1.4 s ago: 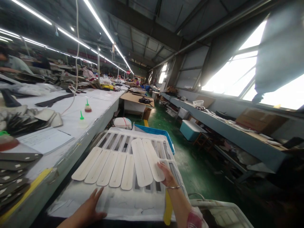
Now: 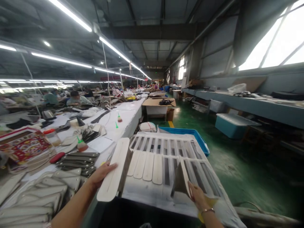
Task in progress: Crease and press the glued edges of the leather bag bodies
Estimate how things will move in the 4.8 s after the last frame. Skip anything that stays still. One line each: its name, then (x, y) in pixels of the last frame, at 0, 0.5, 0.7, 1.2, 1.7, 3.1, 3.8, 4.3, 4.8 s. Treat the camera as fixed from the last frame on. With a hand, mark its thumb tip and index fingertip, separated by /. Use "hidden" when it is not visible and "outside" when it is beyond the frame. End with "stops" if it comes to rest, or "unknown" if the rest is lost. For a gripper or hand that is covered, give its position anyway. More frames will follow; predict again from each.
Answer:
cream oblong panel with olive lining: (114, 168) (122, 185) (129, 204) outside outside outside outside outside outside
cream oblong panel with olive lining: (180, 183) (188, 189) stops
left hand: (118, 164)/(121, 162) (127, 184)/(128, 183) (134, 200)/(136, 196) (98, 215)/(127, 218) outside outside outside outside outside

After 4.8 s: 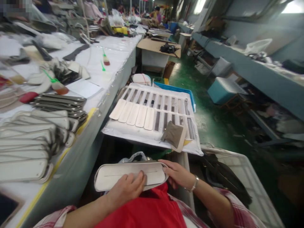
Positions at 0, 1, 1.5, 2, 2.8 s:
left hand: (139, 182)/(147, 176) (135, 187)/(139, 183) (135, 190)/(137, 185) (93, 169)/(90, 167) (94, 171)/(100, 180)

